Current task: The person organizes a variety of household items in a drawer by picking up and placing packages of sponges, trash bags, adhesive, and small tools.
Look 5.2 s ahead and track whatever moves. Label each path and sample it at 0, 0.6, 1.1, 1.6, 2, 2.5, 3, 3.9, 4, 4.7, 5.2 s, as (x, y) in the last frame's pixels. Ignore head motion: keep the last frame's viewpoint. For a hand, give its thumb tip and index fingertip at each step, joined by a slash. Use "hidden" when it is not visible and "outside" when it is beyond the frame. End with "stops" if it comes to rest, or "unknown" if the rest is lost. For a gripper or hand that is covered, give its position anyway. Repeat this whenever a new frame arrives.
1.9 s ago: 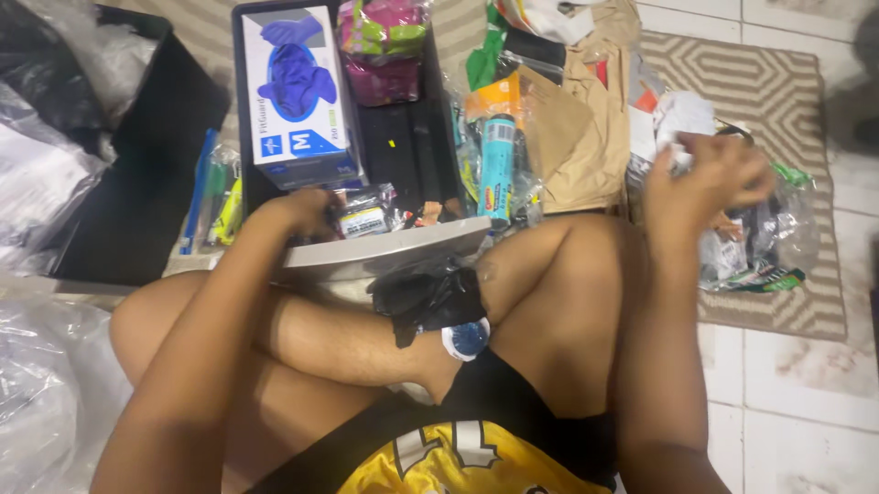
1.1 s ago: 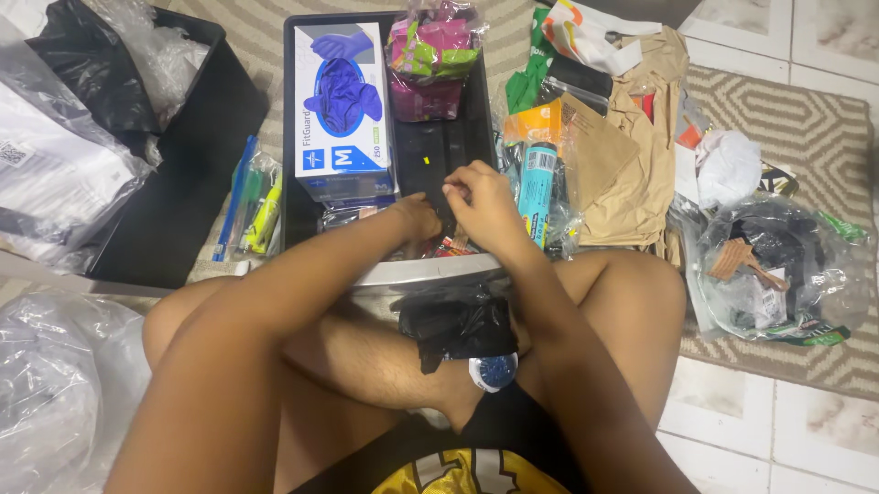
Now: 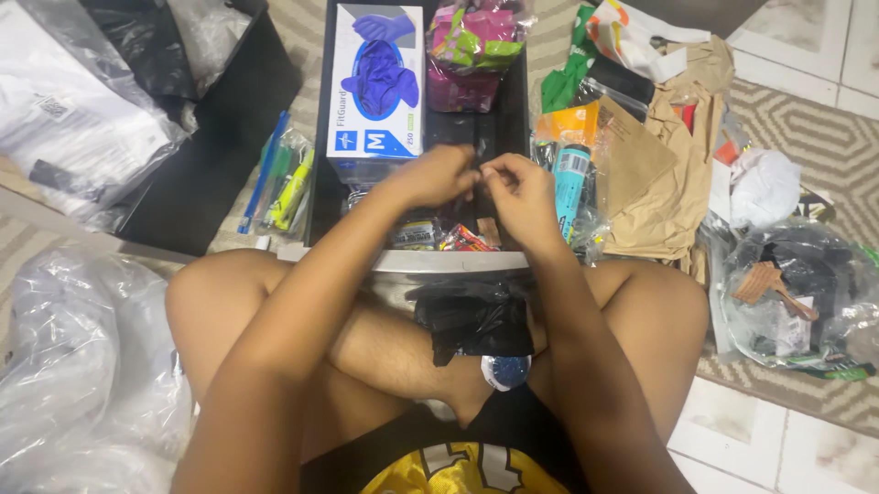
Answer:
red Banzai glue trap packet: (470, 240) (470, 240) (470, 240) (470, 240) (470, 240) (470, 240) (486, 244) (484, 211) (481, 205) (475, 169) (437, 113)
white Firefly paper card: hidden hidden hidden hidden hidden hidden hidden hidden hidden (476, 228) (433, 163)
tan tape scrap: (488, 229) (488, 229) (488, 229) (488, 229) (488, 229) hidden hidden hidden (501, 165) (564, 129) hidden
left hand: (476, 179)/(469, 174) (282, 151)/(279, 136) (272, 184)/(262, 184) (269, 197)/(238, 171) (269, 197)/(242, 177) (300, 141)/(293, 121) (419, 237)/(407, 217) (406, 224)/(413, 202) (414, 184)/(419, 179) (429, 176)/(423, 170) (403, 152)/(410, 150)
right hand: (486, 173)/(484, 173) (329, 149)/(323, 135) (281, 124)/(283, 117) (263, 141)/(273, 139) (282, 152)/(276, 110) (470, 220)/(476, 204) (455, 258)/(457, 243) (494, 203)/(477, 193) (494, 186)/(477, 174) (539, 140)/(526, 114) (574, 120)/(563, 107)

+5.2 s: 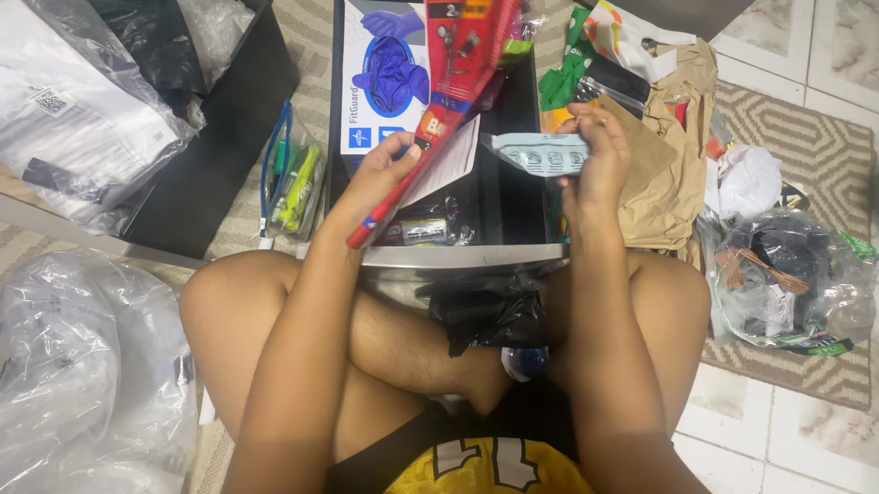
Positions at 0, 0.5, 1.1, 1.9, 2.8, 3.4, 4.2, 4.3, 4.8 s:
red Banzai glue trap packet: (446, 110) (362, 123) (364, 121) (349, 121) (301, 117) (309, 109) (347, 110) (349, 109) (369, 104)
white Firefly paper card: (446, 159) (369, 141) (374, 139) (360, 132) (315, 124) (332, 115) (373, 124) (372, 123) hidden
light blue sachet: (540, 152) (492, 141) (467, 143) (500, 127) (442, 114) (402, 101) stops
tan tape scrap: hidden hidden hidden hidden hidden (446, 132) (802, 261) (804, 273) (809, 287)
left hand: (417, 148)/(422, 146) (354, 131)/(420, 158) (358, 133)/(416, 153) (344, 132)/(401, 144) (313, 137)/(360, 120) (323, 138)/(358, 122) (341, 132)/(377, 129) (345, 129)/(375, 129) (356, 142)/(381, 133)
right hand: (589, 119)/(578, 105) (511, 141)/(499, 135) (491, 158)/(502, 152) (512, 148)/(485, 141) (467, 111)/(479, 115) (466, 98)/(441, 123) (806, 268)/(817, 261) (805, 280)/(812, 275) (796, 282)/(801, 276)

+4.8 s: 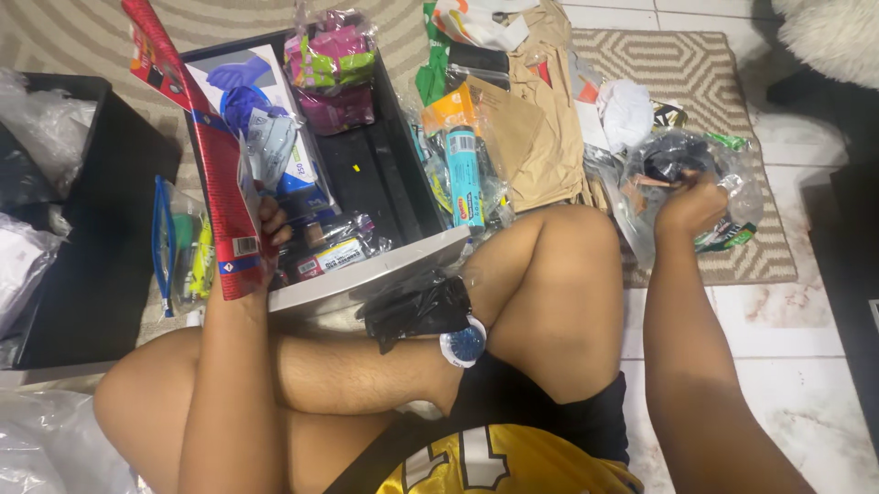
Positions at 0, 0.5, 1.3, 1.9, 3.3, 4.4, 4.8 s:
red Banzai glue trap packet: (220, 165) (255, 162) (299, 152) (297, 155) (310, 155) (412, 114) (426, 133)
white Firefly paper card: hidden hidden (371, 202) (666, 191) (676, 184) stops
tan tape scrap: (674, 194) (668, 215) (668, 215) hidden hidden hidden hidden
left hand: (231, 202)/(256, 184) (256, 185)/(278, 187) (271, 191)/(285, 191) (266, 194)/(279, 194) (271, 189)/(277, 189) (295, 235)/(295, 224) (372, 293)/(384, 273)
right hand: (688, 186)/(690, 180) (474, 181)/(468, 154) (416, 199)/(432, 159) (668, 211)/(671, 194) (600, 155)/(606, 146) (413, 128)/(398, 141) (422, 144)/(401, 140)

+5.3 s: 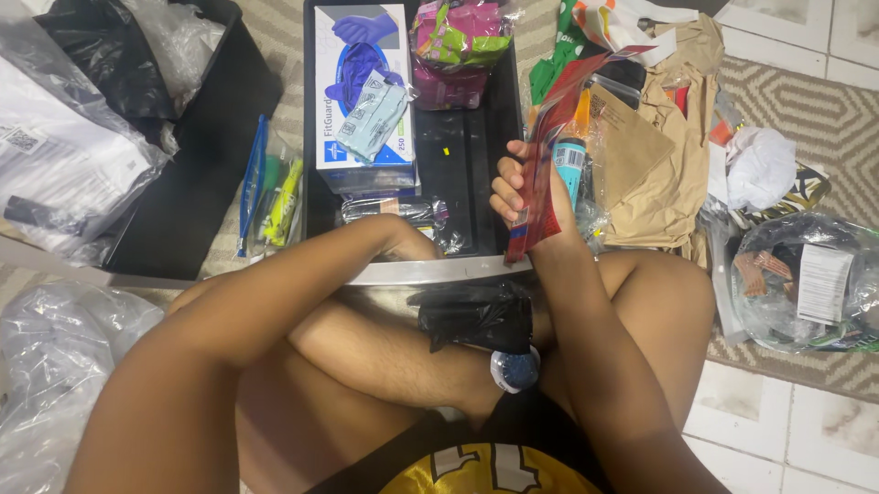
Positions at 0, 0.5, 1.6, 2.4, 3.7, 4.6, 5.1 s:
red Banzai glue trap packet: (543, 151) (612, 177) (684, 237) (548, 188) (615, 191) stops
pink-zip bag of pens: hidden hidden hidden hidden (470, 302) (526, 213) (463, 171)
black trash bag roll with yellow label: (390, 207) (390, 207) (390, 207) hidden (401, 299) (441, 273) hidden
black trash bag roll with yellow label: hidden hidden hidden hidden (471, 399) (458, 363) (458, 363)
black roll with red and white label: hidden hidden hidden hidden (424, 384) (445, 424) (445, 424)
left hand: (447, 285)/(446, 296) (454, 240)/(472, 232) (405, 299)/(459, 253) (373, 292)/(403, 253) (372, 291)/(405, 236) (410, 303)/(431, 281) (490, 353)/(494, 293)
right hand: (539, 151)/(512, 148) (580, 164)/(514, 158) (614, 204)/(544, 196) (526, 173)/(457, 171) (582, 298)/(586, 242) (589, 231)/(598, 212) (521, 255)/(534, 222)

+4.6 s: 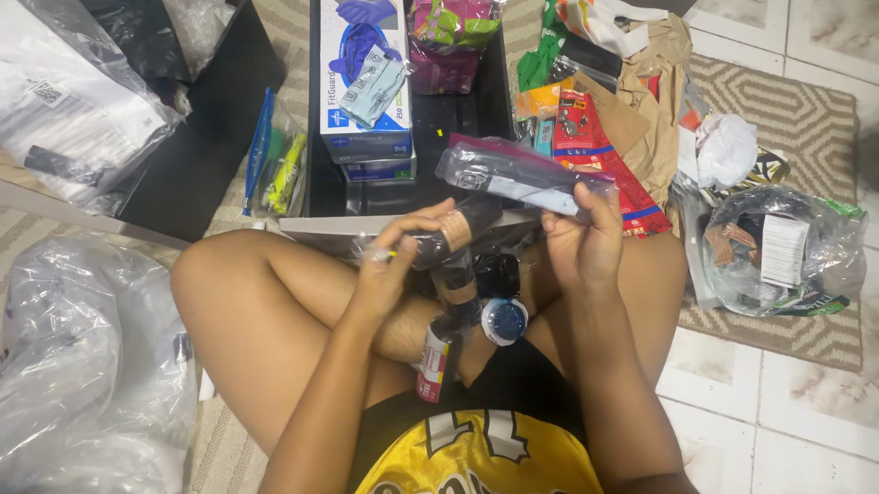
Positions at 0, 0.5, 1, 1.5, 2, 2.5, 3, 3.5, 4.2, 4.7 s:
blue-zip bag of highlighters: (275, 162) (275, 162) (275, 162) (275, 162) (275, 162) (275, 162) (285, 171) (291, 199) (283, 199) (280, 199)
pink-zip bag of pens: (525, 176) (463, 128) (412, 161) (396, 189) (361, 224) (326, 160) (262, 81) (231, 106) (264, 187) (262, 193)
black trash bag roll with yellow label: (446, 231) hidden hidden hidden (451, 171) stops
left hand: (421, 246)/(439, 231) (492, 294)/(497, 237) (395, 258)/(442, 186) (392, 245)/(386, 171) (362, 214)/(347, 175) (236, 112)/(270, 117) (273, 169)/(258, 154) (274, 163)/(253, 152) (266, 135)/(263, 120) (253, 120)/(252, 118)
right hand: (580, 189)/(588, 173) (522, 200)/(534, 169) (498, 235)/(506, 217) (505, 197)/(516, 189) (464, 213)/(459, 199) (343, 165)/(364, 123) (271, 101)/(279, 63) (254, 143)/(266, 70) (267, 131)/(276, 114) (275, 147)/(282, 139)

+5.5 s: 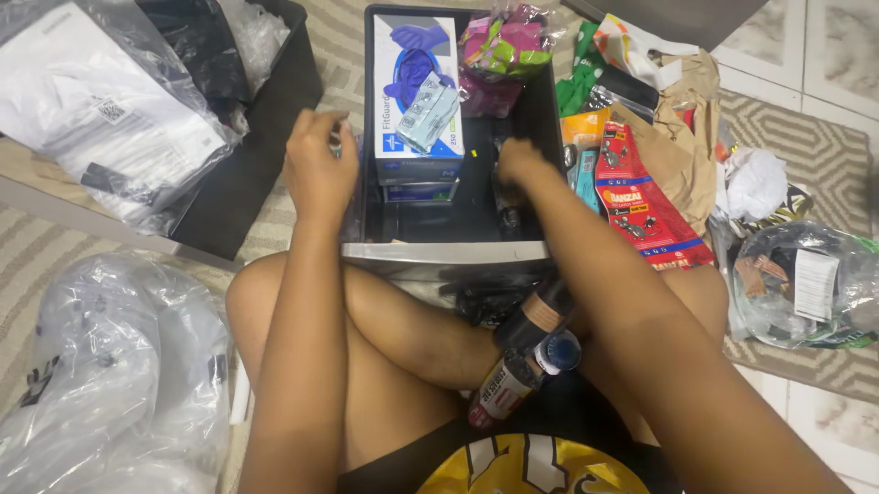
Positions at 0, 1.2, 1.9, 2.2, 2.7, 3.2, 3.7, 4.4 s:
black trash bag roll with yellow label: (507, 199) (397, 204) (427, 198) (427, 198) (427, 198) (427, 198) (427, 198) hidden
black trash bag roll with yellow label: (538, 316) (538, 316) (552, 322) (557, 310) (592, 272) (559, 239) (545, 234) (466, 188)
left hand: (341, 130)/(341, 117) (363, 150)/(365, 138) (399, 172)/(405, 157) (515, 244)/(534, 228) (523, 283)/(538, 246) (487, 227)/(490, 189) (451, 198)/(473, 176) (452, 203)/(458, 159)
right hand: (503, 177)/(510, 160) (406, 199)/(404, 183) (530, 283)/(527, 273) (563, 281)/(587, 276) (611, 298)/(629, 252) (601, 267)/(587, 224) (573, 278)/(579, 230) (580, 250)/(583, 238)

